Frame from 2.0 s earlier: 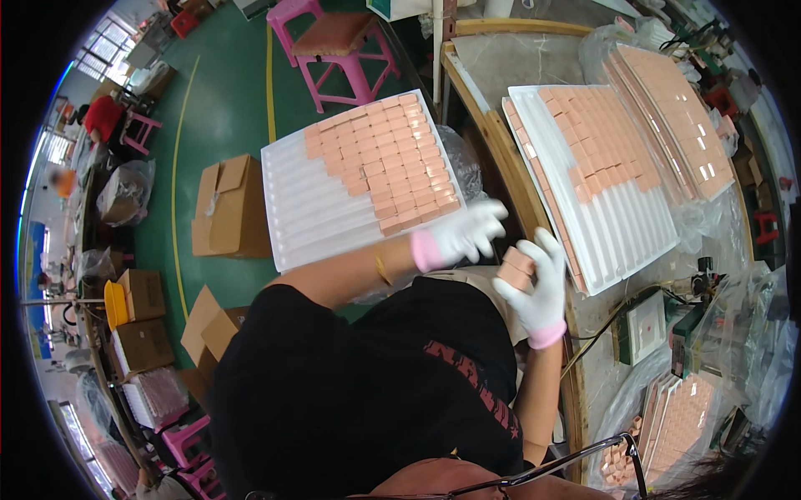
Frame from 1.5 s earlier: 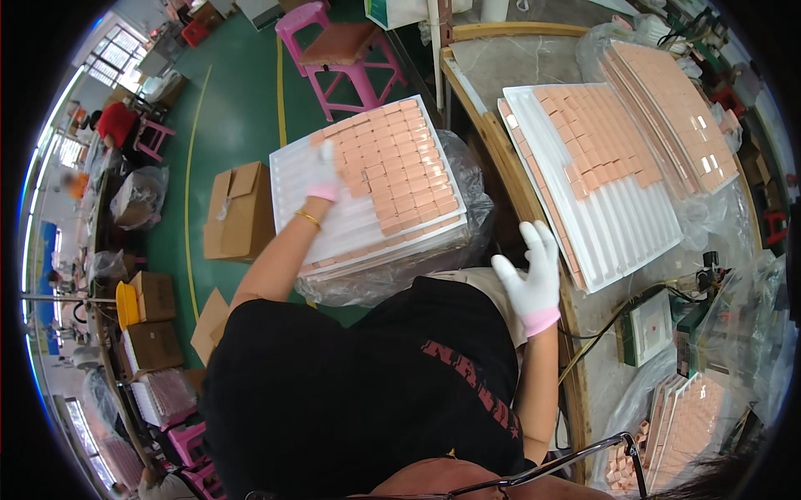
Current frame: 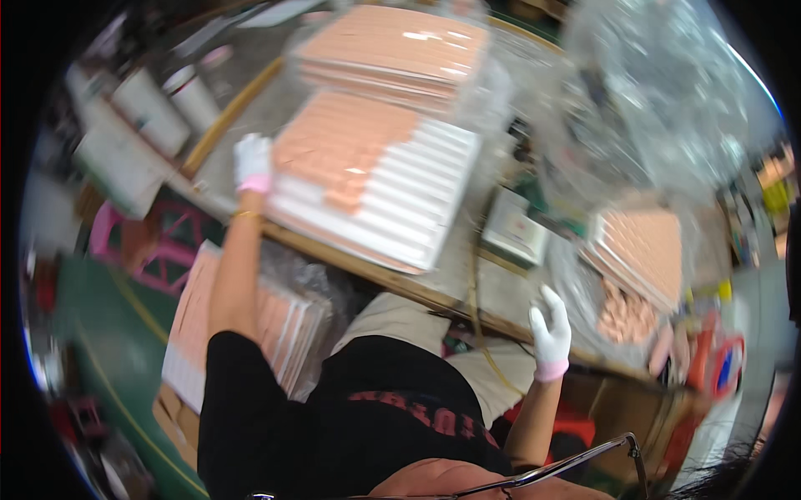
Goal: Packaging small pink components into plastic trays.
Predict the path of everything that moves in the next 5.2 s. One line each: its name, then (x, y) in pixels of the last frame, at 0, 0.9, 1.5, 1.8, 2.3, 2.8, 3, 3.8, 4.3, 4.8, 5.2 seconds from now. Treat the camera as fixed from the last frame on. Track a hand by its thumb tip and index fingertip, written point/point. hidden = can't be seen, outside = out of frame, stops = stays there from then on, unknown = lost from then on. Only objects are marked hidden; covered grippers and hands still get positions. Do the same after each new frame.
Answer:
pink square shell: hidden hidden hidden hidden hidden hidden (436, 208) (486, 215) (518, 221) stops
pink square shell: hidden hidden hidden hidden hidden hidden hidden hidden (375, 199) (489, 250) (511, 262)
pink square insert: hidden hidden hidden hidden hidden hidden hidden hidden (570, 266) (555, 279) (519, 266)
left hand: (262, 151)/(262, 141) (237, 129)/(246, 127) (251, 136)/(261, 130) (258, 160)/(256, 150) (261, 167)/(254, 161) (268, 167)/(262, 154) (412, 193)/(420, 192) (396, 211)/(399, 189) (365, 209)/(372, 194) (481, 260)/(483, 241) (499, 276)/(507, 248)
right hand: (528, 312)/(540, 289) (645, 300)/(646, 295) (594, 276)/(597, 266) (629, 292)/(631, 291) (628, 308)/(635, 311) (613, 287)/(623, 277) (541, 273)/(549, 251) (505, 223)/(517, 217) (567, 267)/(575, 259) (550, 282)/(555, 268) (510, 273)/(525, 248)

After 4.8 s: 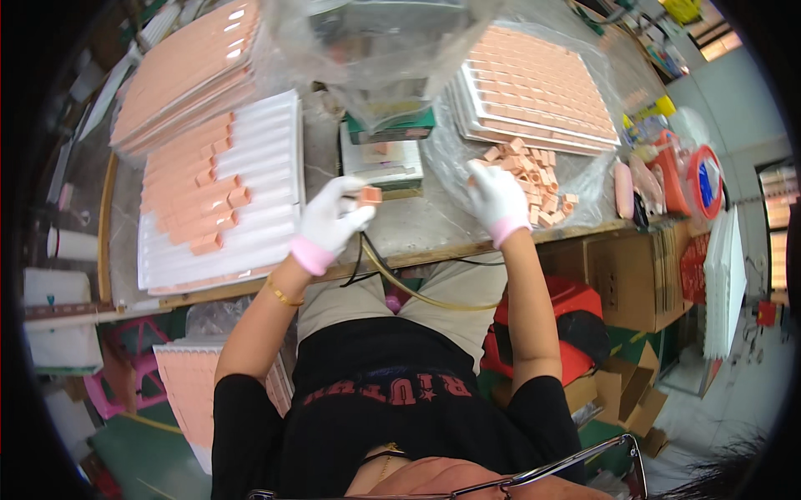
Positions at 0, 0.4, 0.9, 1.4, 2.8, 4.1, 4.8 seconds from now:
pink square shell: (373, 154) (373, 154) (373, 154) (373, 154) (373, 154) (367, 146) (288, 235)
pink square shell: (369, 196) (398, 196) (387, 149) (383, 152) (383, 152) (382, 145) (310, 225)
pink square insert: (473, 182) (415, 193) hidden hidden hidden hidden hidden
pink square shell: hidden hidden hidden hidden (356, 186) (398, 145) (329, 219)
left hand: (369, 210)/(364, 188) (400, 214)/(396, 180) (245, 198)/(247, 175) (194, 156)/(184, 122) (361, 198)/(357, 175) (373, 153)/(353, 122) (329, 237)/(325, 212)
right hand: (468, 189)/(467, 172) (406, 206)/(408, 173) (388, 154)/(394, 136) (436, 174)/(446, 156) (425, 199)/(421, 178) (381, 151)/(390, 133) (449, 218)/(459, 204)

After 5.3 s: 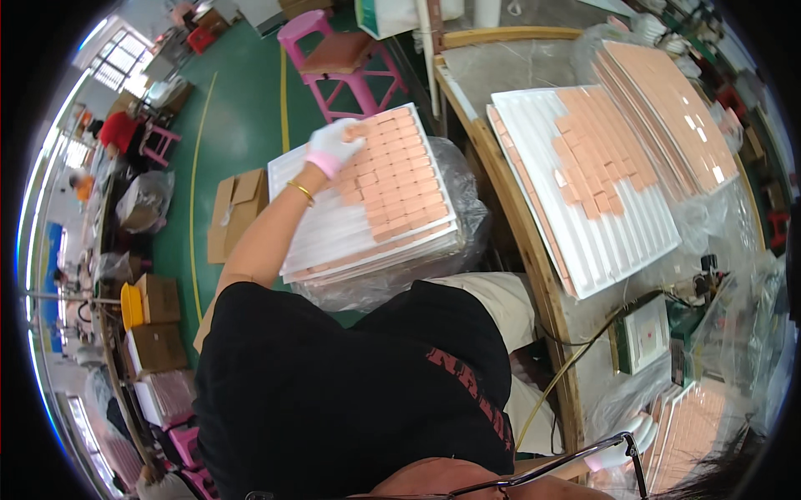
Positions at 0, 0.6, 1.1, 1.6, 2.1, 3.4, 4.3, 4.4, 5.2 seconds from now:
pink square shell: hidden hidden hidden hidden hidden (621, 206) (649, 363) (651, 356) (664, 340)
left hand: (364, 142)/(362, 131) (302, 159)/(303, 150) (314, 121)/(303, 112) (588, 424)/(623, 427) (580, 424)/(610, 411) (610, 203)/(617, 196) (635, 341)/(633, 348) (625, 319)/(632, 313) (646, 264)/(645, 263)
right hand: (639, 422)/(649, 419) (632, 400)/(642, 395) (631, 409)/(644, 408) (597, 444)/(604, 448) (589, 485)/(594, 484) (640, 433)/(655, 432) (620, 353)/(642, 348) (625, 348)/(638, 348) (604, 426)/(609, 430)

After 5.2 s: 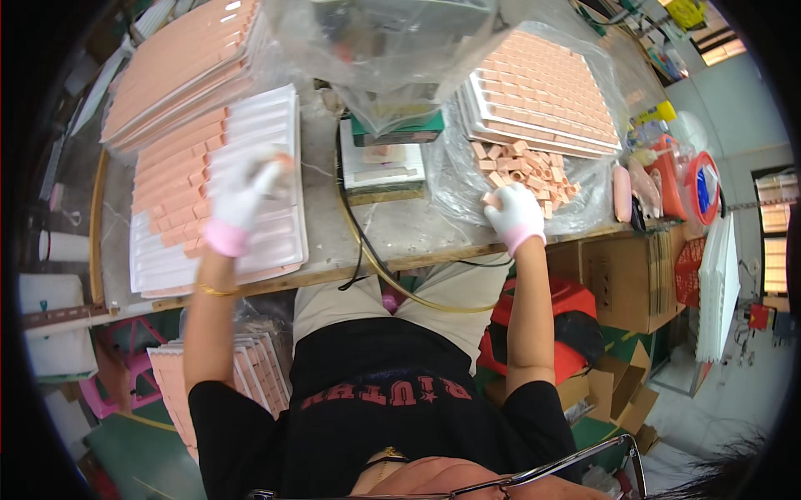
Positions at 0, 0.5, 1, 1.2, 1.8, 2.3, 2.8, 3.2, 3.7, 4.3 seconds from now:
pink square shell: (282, 162) (387, 197) (401, 149) (379, 152) stops
pink square insert: (492, 200) (399, 195) hidden hidden hidden hidden hidden hidden hidden hidden
pink square shell: hidden hidden hidden (208, 206) (349, 186) (394, 187) (412, 160) (399, 147) (391, 151) (391, 151)
pink square insert: hidden hidden hidden hidden (479, 163) (411, 187) hidden hidden hidden hidden
pink square shell: hidden hidden hidden hidden hidden hidden hidden (216, 223) (369, 196) (389, 185)
pink square insert: hidden hidden hidden hidden hidden hidden hidden hidden (420, 178) (397, 182)
left hand: (278, 165)/(283, 159) (386, 190)/(392, 178) (234, 197)/(226, 178) (209, 211)/(203, 195) (340, 189)/(341, 173) (382, 178)/(388, 176) (328, 218)/(325, 187) (209, 232)/(207, 210) (366, 212)/(357, 195) (383, 205)/(378, 184)
right hand: (489, 205)/(496, 198) (401, 208)/(396, 171) (399, 157)/(413, 149) (378, 156)/(394, 135) (481, 165)/(485, 157) (412, 196)/(411, 173) (406, 174)/(417, 159) (396, 149)/(415, 139) (427, 183)/(428, 155) (392, 199)/(395, 172)

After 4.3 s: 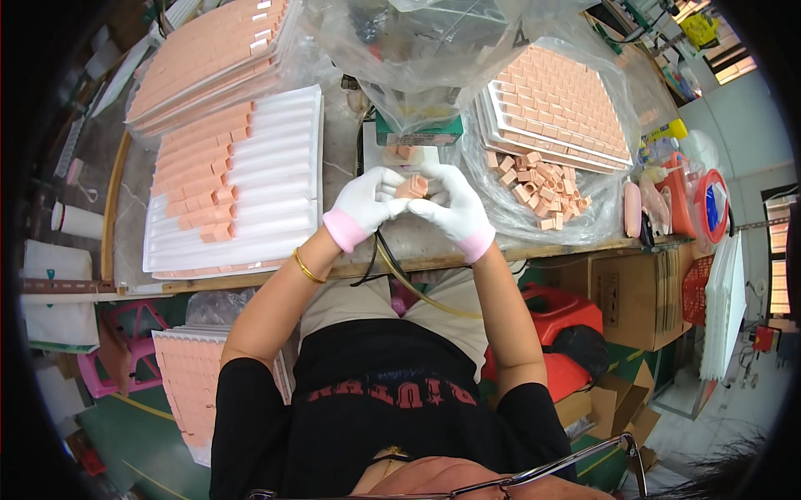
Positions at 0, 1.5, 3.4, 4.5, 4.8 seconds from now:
pink square shell: (393, 154) (377, 169) hidden hidden hidden
pink square shell: (404, 152) (395, 168) hidden hidden hidden
pink square shell: (416, 155) (413, 172) hidden hidden hidden
pink square shell: (412, 187) (429, 174) (278, 334) hidden hidden
left hand: (405, 206)/(401, 186) (398, 175)/(382, 154) (259, 342)/(272, 324) (217, 402)/(199, 406) (201, 368)/(178, 364)
right hand: (414, 201)/(419, 175) (423, 185)/(422, 167) (288, 348)/(265, 328) (293, 303)/(278, 279) (312, 303)/(297, 277)

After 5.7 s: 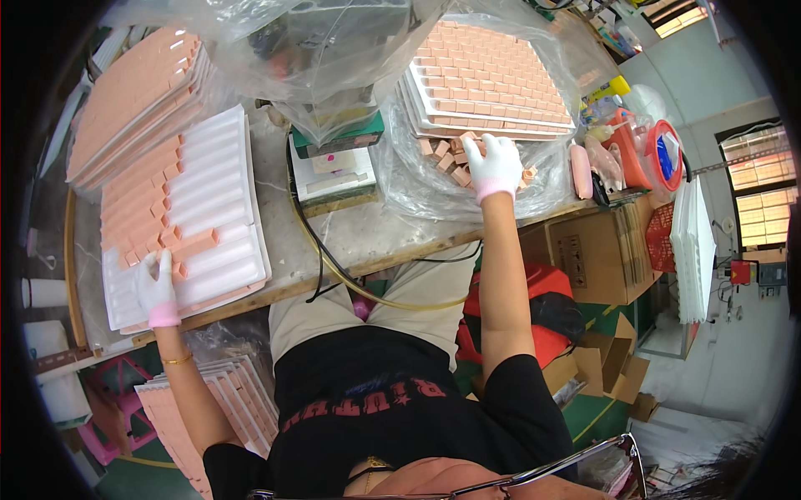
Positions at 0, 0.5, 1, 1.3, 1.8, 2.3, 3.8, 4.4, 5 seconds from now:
pink square shell: hidden (175, 233) (317, 219) (322, 190) (321, 164) stops
pink square insert: (477, 146) (463, 163) (338, 210) hidden hidden hidden hidden hidden hidden
pink square shell: hidden hidden hidden hidden (200, 244) (331, 208) (331, 162) stops
pink square shell: hidden hidden hidden hidden hidden hidden (316, 202) (352, 209) (351, 155)
pink square insert: hidden hidden hidden hidden hidden hidden (425, 151) (360, 200) hidden
left hand: (165, 252)/(161, 256) (186, 236)/(178, 228) (304, 206)/(333, 204) (289, 218)/(292, 201) (204, 247)/(194, 229) (318, 200)/(334, 198) (305, 201)/(313, 196) (336, 204)/(353, 193) (167, 290)/(152, 276)
right hand: (464, 146)/(480, 144) (440, 158)/(455, 137) (333, 231)/(326, 187) (326, 205)/(330, 180) (383, 154)/(395, 145) (403, 171)/(403, 151) (427, 151)/(436, 139) (353, 224)/(352, 196) (354, 156)/(367, 137)

